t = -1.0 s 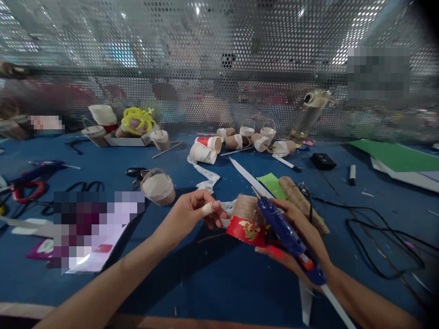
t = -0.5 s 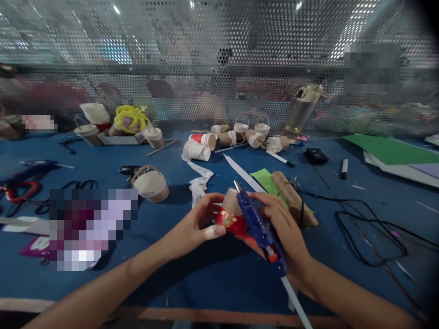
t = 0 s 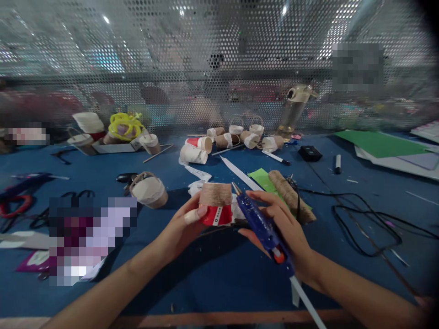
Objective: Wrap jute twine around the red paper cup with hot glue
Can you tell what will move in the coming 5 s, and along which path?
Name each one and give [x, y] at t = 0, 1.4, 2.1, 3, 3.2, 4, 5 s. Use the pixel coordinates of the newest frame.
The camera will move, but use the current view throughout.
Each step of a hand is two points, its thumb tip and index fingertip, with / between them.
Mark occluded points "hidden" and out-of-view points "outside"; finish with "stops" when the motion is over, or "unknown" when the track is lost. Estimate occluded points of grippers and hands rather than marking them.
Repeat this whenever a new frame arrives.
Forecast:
red paper cup wrapped in twine: [216, 204] [203, 205] [203, 205] [211, 209] [209, 208] stops
blue hot glue gun: [263, 230] [346, 199] [281, 205] [269, 244] [271, 236] [271, 238] [272, 234]
jute twine spool: [292, 196] [281, 181] [281, 188] stops
left hand: [207, 206]/[219, 192] [192, 197]/[210, 189] [196, 195]/[209, 189] [210, 204]/[212, 189] [207, 202]/[210, 188] [207, 204]/[210, 188] [201, 196]/[212, 185]
right hand: [245, 227]/[253, 214] [289, 192]/[298, 197] [259, 215]/[261, 210] [265, 240]/[275, 239] [265, 231]/[278, 234] stops

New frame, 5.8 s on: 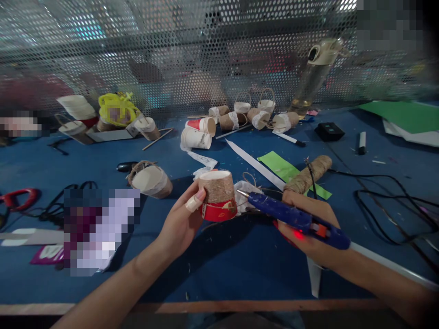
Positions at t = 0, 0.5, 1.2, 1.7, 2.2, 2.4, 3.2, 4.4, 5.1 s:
red paper cup wrapped in twine: [217, 196] [230, 207] [224, 204] [221, 204] [226, 206] [229, 209] [237, 214] [216, 200] [211, 196]
blue hot glue gun: [296, 218] [291, 208] [295, 209] [306, 202] [300, 194] [298, 193] [293, 195] [292, 199] [304, 208]
left hand: [207, 186]/[216, 175] [222, 199]/[227, 183] [225, 197]/[221, 183] [227, 200]/[217, 184] [227, 201]/[223, 185] [226, 203]/[224, 186] [228, 209]/[233, 189] [203, 190]/[215, 176] [199, 189]/[212, 174]
right hand: [278, 216]/[289, 222] [260, 221]/[266, 200] [266, 214]/[269, 207] [267, 208]/[272, 208] [265, 202]/[270, 206] [264, 202]/[269, 206] [265, 205]/[269, 201] [265, 203]/[269, 200] [275, 206]/[282, 210]

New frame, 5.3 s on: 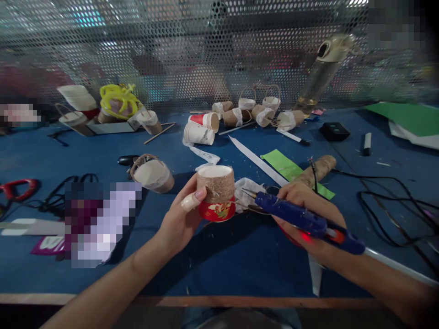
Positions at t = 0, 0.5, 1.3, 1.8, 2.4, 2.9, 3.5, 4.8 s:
red paper cup wrapped in twine: [216, 194] [220, 194] [221, 191] [220, 194] [221, 194] [219, 192] [229, 195] [242, 203]
blue hot glue gun: [306, 221] [302, 226] [297, 226] [297, 226] [296, 227] [301, 217] [308, 203] [304, 188]
left hand: [208, 188]/[219, 174] [211, 189]/[219, 172] [212, 187]/[218, 171] [211, 188]/[220, 171] [208, 183]/[219, 175] [206, 180]/[216, 176] [222, 188]/[227, 179] [230, 198]/[237, 183]
right hand: [279, 216]/[291, 221] [279, 223]/[298, 229] stops

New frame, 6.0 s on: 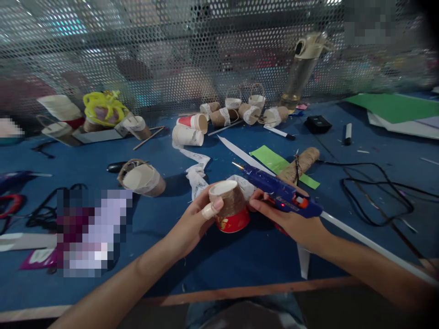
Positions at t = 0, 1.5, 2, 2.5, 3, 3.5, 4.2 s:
red paper cup wrapped in twine: [229, 207] [210, 190] stops
blue hot glue gun: [281, 192] [282, 222] [281, 218] [282, 220] [281, 219] [281, 221] [278, 216]
left hand: [222, 198]/[229, 185] [198, 185]/[206, 169] [191, 183]/[204, 172] [193, 184]/[206, 172] [193, 180]/[205, 172] [192, 176]/[206, 172] [188, 178]/[206, 172]
right hand: [251, 200]/[257, 199] [263, 219]/[284, 223] [268, 211]/[285, 219] stops

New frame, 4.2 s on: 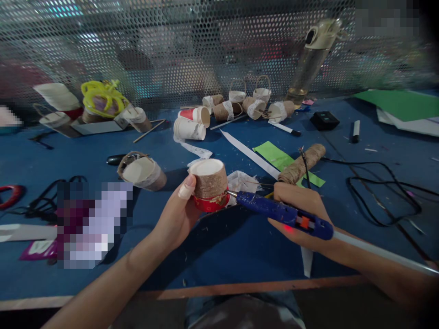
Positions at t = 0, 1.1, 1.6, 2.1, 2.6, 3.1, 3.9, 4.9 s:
red paper cup wrapped in twine: [210, 186] [209, 187] [215, 190] [224, 196] [219, 193] [215, 191] [217, 194] [225, 199]
blue hot glue gun: [283, 214] [281, 207] [284, 187] [279, 186] [290, 181] [302, 176] [300, 171] [294, 171]
left hand: [190, 172]/[209, 166] [191, 167]/[208, 168] [199, 171]/[219, 173] [210, 179]/[226, 177] [210, 178]/[219, 182] [212, 179]/[216, 174] [207, 179]/[220, 175] [208, 180]/[226, 181]
right hand: [269, 210]/[290, 216] [270, 206]/[290, 213] [257, 198]/[261, 180] [253, 199]/[258, 179] [256, 200]/[262, 199] [265, 194]/[273, 196] [268, 186]/[278, 188] [264, 183]/[274, 193]

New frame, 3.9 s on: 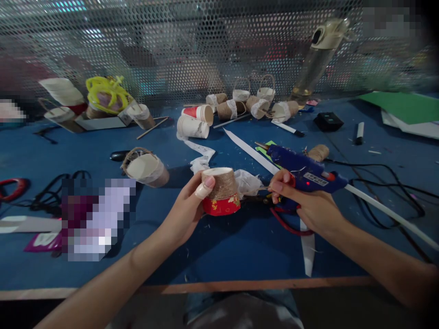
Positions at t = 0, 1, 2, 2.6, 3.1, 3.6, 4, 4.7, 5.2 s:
red paper cup wrapped in twine: [220, 192] [229, 196] [232, 221] [247, 245] [243, 239] [224, 205] [219, 199] [213, 193] [213, 194]
blue hot glue gun: [304, 171] [298, 170] [286, 160] [260, 168] [259, 170] [285, 167] [273, 178] [292, 173] [298, 168]
left hand: [211, 176]/[223, 173] [212, 178]/[229, 179] [220, 193]/[247, 199] [248, 227]/[270, 224] [239, 216]/[261, 213] [215, 176]/[237, 181] [210, 176]/[225, 177] [211, 176]/[214, 172] [217, 181]/[213, 177]
right hand: [272, 184]/[281, 187] [267, 182]/[276, 192] [273, 166]/[285, 167] [278, 184]/[266, 172] [275, 187]/[265, 174] [269, 177]/[267, 174] [260, 189]/[253, 181] [265, 188]/[269, 191] [269, 181]/[278, 184]

